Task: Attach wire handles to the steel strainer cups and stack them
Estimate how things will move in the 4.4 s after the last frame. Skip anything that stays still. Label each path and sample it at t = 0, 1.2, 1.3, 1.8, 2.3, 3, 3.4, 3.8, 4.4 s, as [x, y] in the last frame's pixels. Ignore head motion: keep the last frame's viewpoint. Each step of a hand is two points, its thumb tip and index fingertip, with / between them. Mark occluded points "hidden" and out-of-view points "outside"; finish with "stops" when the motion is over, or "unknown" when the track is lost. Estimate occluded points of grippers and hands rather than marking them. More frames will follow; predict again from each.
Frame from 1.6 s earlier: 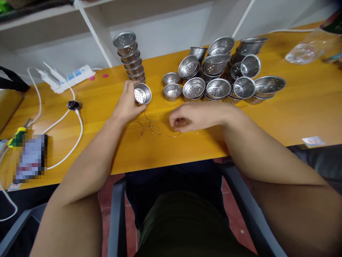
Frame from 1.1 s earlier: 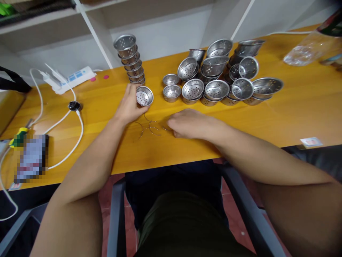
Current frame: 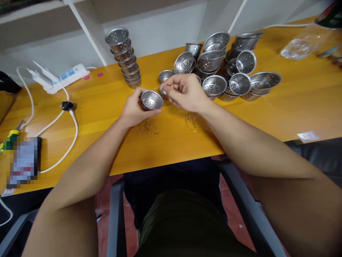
steel strainer cup: [151, 101] [153, 100] [153, 100] [155, 100] [154, 101] [149, 99] [149, 99] [148, 99] [146, 96]
thin wire handle: [160, 90] [162, 91] [162, 91] [159, 93] [157, 99] [154, 102] [153, 103] [153, 103] [150, 99]
left hand: [162, 112]/[149, 96] [164, 110]/[152, 94] [164, 110]/[152, 94] [169, 117]/[157, 91] [166, 111]/[155, 96] [162, 112]/[151, 93] [161, 112]/[151, 93] [161, 112]/[151, 92] [159, 107]/[146, 86]
right hand: [155, 88]/[161, 91] [161, 95]/[156, 95] [161, 96]/[155, 95] [157, 95]/[154, 92] [154, 96]/[154, 97] [153, 108]/[158, 103] [150, 108]/[157, 104] [151, 108]/[157, 105] [158, 109]/[151, 104]

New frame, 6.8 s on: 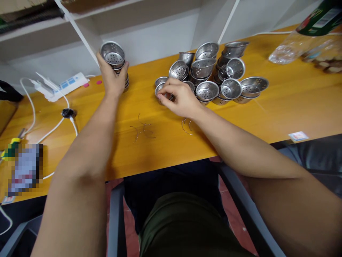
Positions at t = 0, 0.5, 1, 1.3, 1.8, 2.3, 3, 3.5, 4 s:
steel strainer cup: [113, 56] [105, 56] [99, 47] [97, 38] [140, 74] [148, 77] [128, 78] [136, 91] [136, 91]
steel strainer cup: hidden hidden hidden [115, 53] [153, 86] [161, 88] [155, 99] [149, 106] [150, 100]
steel strainer cup: hidden hidden hidden [122, 61] [161, 92] [167, 94] hidden hidden hidden
steel strainer cup: hidden hidden hidden [128, 68] [165, 96] hidden hidden hidden hidden
left hand: [124, 72]/[102, 49] [118, 68]/[98, 51] [113, 59]/[87, 42] [113, 44]/[94, 38] [149, 73]/[150, 73] [157, 83]/[154, 74] [140, 87]/[130, 76] [148, 100]/[133, 86] [146, 98]/[134, 86]
right hand: [154, 98]/[157, 99] [154, 98]/[157, 100] [154, 99]/[158, 101] [153, 100]/[154, 90] [149, 104]/[151, 84] [150, 103]/[154, 92] [148, 112]/[150, 92] [147, 118]/[148, 99] [149, 111]/[148, 92]

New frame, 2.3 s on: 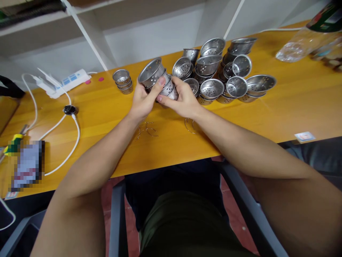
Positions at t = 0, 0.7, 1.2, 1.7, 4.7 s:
steel strainer cup: [151, 74] [130, 75] [138, 88] [138, 88] hidden
steel strainer cup: [165, 84] [158, 96] [152, 103] [153, 97] [133, 81]
steel strainer cup: [170, 91] hidden hidden hidden [152, 92]
left hand: [160, 80]/[157, 71] [142, 84]/[132, 72] [150, 97]/[135, 83] [148, 96]/[135, 84] [146, 87]/[128, 71]
right hand: [153, 100]/[157, 89] [150, 110]/[152, 89] [149, 116]/[151, 96] [151, 109]/[150, 89] [160, 103]/[160, 103]

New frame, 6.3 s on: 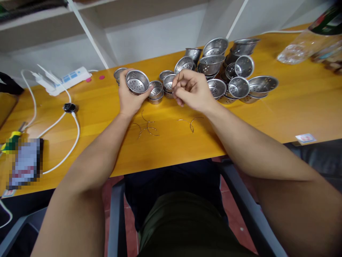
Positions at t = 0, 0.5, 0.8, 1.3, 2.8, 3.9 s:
steel strainer cup: [137, 82] [145, 92] [148, 97] [152, 103] [152, 105] [148, 101]
thin wire handle: [174, 89] [170, 80] [169, 82] [161, 92] [161, 106] [158, 102]
left hand: [153, 90]/[132, 71] [161, 101]/[140, 77] [162, 111]/[145, 84] [162, 115]/[150, 91] [163, 120]/[155, 96] [159, 112]/[147, 91]
right hand: [164, 91]/[171, 90] [170, 81]/[166, 84] [169, 83]/[165, 83] [157, 97]/[160, 94] [159, 116]/[161, 107] [157, 109]/[153, 95]

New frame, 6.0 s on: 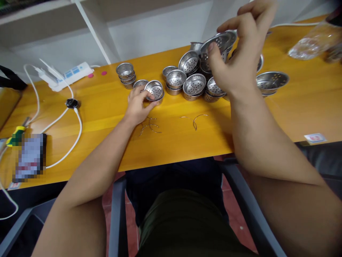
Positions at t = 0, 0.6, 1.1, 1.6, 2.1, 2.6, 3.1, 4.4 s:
steel strainer cup: [154, 91] [151, 86] [148, 86] [151, 89] [150, 92] [160, 101] [159, 100] [154, 101]
thin wire handle: [199, 118] [199, 118] [191, 112] [182, 105] [171, 97] [166, 90] [165, 89] [167, 105]
left hand: [158, 105]/[150, 99] [155, 97]/[146, 93] [156, 99]/[139, 79] [159, 104]/[138, 78] [159, 105]/[142, 81] [167, 119]/[156, 91] stops
right hand: [209, 53]/[214, 34] [203, 65]/[208, 40] unknown

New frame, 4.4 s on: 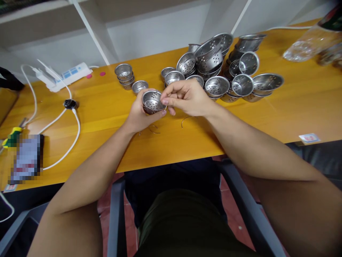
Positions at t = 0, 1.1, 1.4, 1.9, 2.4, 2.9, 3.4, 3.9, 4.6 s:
steel strainer cup: [153, 102] [152, 101] [152, 101] [150, 99] [149, 98] [151, 100] [156, 106] [181, 68] [176, 75]
thin wire handle: [165, 106] [160, 106] [158, 106] [159, 100] hidden hidden hidden hidden hidden
left hand: [166, 118]/[155, 92] [165, 115]/[155, 91] [165, 116]/[154, 91] [162, 112]/[150, 88] [162, 108]/[148, 87] [165, 111]/[150, 89] [168, 121]/[160, 97] [158, 105]/[147, 89] [152, 111]/[147, 108]
right hand: [158, 104]/[161, 102] [156, 112]/[161, 102] [155, 113]/[161, 103] [158, 105]/[157, 92] [162, 107]/[153, 102] [163, 109]/[155, 105] [158, 106]/[156, 106] [173, 75]/[175, 67] [184, 106]/[181, 105]

